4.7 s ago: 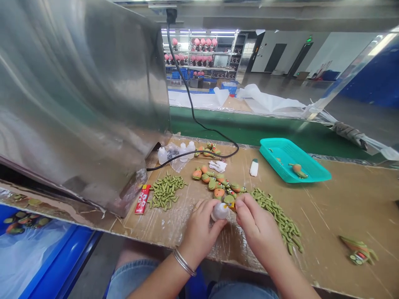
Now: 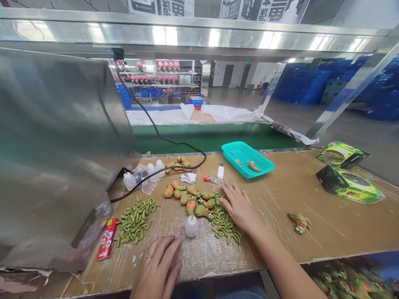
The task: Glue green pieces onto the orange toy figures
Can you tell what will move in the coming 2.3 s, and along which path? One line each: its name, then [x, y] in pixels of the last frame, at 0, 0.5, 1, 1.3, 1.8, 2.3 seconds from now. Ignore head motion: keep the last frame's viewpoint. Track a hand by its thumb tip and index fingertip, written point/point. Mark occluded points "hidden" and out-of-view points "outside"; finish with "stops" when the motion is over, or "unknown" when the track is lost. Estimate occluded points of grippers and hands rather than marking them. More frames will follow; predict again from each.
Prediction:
small white glue bottle: [191, 226] [191, 226] [191, 226] [191, 226] [185, 241] [185, 243]
assembled green toy figure with legs: [300, 223] [300, 223] [347, 246] hidden hidden hidden
orange and green toy body: [168, 192] [168, 192] [168, 192] [168, 192] [168, 192] [167, 209]
left hand: [175, 264]/[180, 242] [177, 264]/[180, 243] [176, 264]/[180, 243] [173, 257]/[178, 240] [164, 222]/[170, 211] [169, 213]/[172, 206]
right hand: [219, 203]/[220, 190] [219, 199]/[219, 188] [296, 216]/[302, 215] [280, 220]/[280, 215] [185, 247]/[184, 230] [186, 253]/[182, 231]

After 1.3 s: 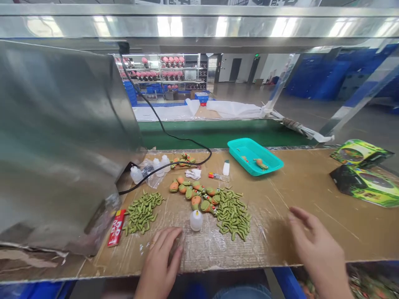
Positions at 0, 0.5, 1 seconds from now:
small white glue bottle: [196, 220] [190, 233] [190, 235]
orange and green toy body: [174, 186] [174, 186] [173, 202]
left hand: [179, 247]/[183, 232] [170, 214]/[175, 203] [175, 206]/[178, 199]
right hand: [289, 217]/[289, 212] [190, 239]/[189, 222] [191, 245]/[187, 223]

